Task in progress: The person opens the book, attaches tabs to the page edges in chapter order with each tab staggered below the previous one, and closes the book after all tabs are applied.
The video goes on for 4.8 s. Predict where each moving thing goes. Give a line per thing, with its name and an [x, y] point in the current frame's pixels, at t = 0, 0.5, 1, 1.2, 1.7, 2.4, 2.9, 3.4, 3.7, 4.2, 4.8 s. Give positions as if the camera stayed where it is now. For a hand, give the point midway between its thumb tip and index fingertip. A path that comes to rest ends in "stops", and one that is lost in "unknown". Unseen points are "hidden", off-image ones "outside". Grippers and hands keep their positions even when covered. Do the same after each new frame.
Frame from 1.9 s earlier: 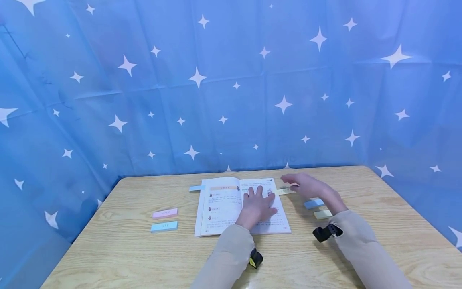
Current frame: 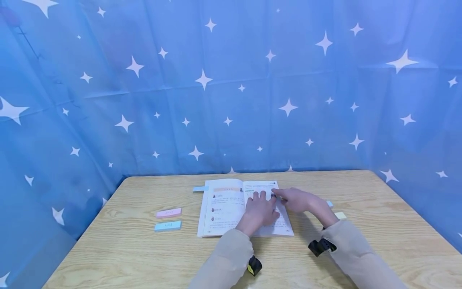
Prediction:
left hand: [284, 204] [279, 205] [266, 208] [261, 209] [247, 217] [231, 226] stops
right hand: [282, 197] [278, 198] [277, 205] [274, 208] [278, 225] [284, 223] [284, 225] [280, 228] [277, 226] [274, 219] [277, 209]

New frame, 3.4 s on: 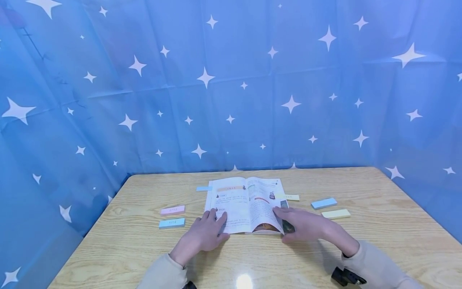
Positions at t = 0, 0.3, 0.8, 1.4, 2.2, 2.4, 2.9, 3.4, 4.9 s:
yellow sticky tab: [289, 197] [287, 198] [286, 199] [286, 192] [277, 164] [273, 162] [260, 156] [236, 159] [203, 196]
right hand: [283, 225] [280, 223] [277, 217] [279, 206] [278, 199] [274, 200] [266, 198] [253, 202] [254, 225]

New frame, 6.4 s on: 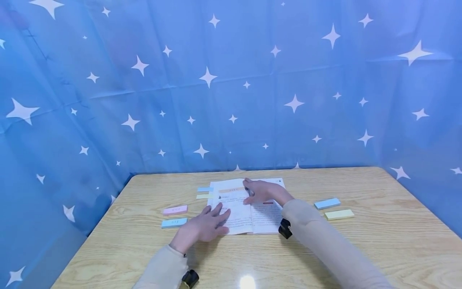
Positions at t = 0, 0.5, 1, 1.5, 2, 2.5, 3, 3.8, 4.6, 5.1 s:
right hand: [248, 192] [248, 194] [251, 207] [253, 223] [258, 243] [259, 241] [255, 228] stops

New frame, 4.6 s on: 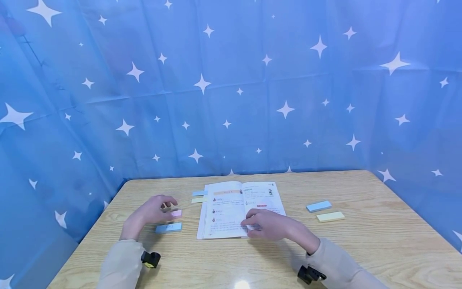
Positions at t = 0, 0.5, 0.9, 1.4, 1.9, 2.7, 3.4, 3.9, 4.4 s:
pink sticky tab pad: [173, 214] [171, 215] [172, 214] [180, 203] [194, 197] [224, 203] [231, 208] stops
left hand: [182, 212] [174, 217] [175, 217] [182, 207] [197, 201] [227, 206] [236, 211] stops
right hand: [250, 231] [250, 231] [250, 230] [252, 221] [253, 211] [253, 200] [250, 209] [249, 208] [254, 202]

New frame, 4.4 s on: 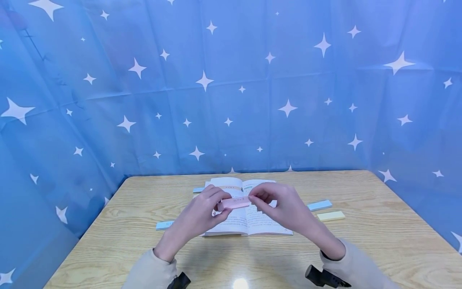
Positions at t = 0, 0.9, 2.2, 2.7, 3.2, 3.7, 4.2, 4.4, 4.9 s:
pink sticky tab pad: [235, 205] [251, 198] [307, 214] [318, 222] [333, 227] [339, 230] [343, 232] [343, 232] [333, 231]
pink sticky tab: [237, 201] [264, 176] [308, 150] [316, 149] [322, 147] [326, 146] [327, 146] [327, 146] [319, 149]
left hand: [236, 207] [254, 201] [304, 216] [315, 224] [328, 228] [332, 231] [338, 233] [337, 234] [334, 229]
right hand: [256, 201] [285, 176] [330, 153] [337, 152] [342, 150] [345, 150] [347, 150] [346, 150] [338, 153]

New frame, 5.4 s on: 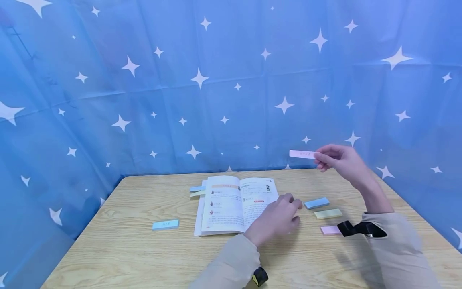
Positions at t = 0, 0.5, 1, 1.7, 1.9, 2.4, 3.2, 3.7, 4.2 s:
pink sticky tab: [303, 154] [296, 160] [289, 169] [285, 181] [284, 187] [284, 194] [285, 199] stops
left hand: [305, 214] [289, 209] [274, 209] [272, 212] [273, 212] [276, 211] [280, 208] stops
right hand: [322, 156] [314, 160] [306, 170] [301, 181] [300, 186] [299, 193] [299, 198] [301, 196] [287, 193]

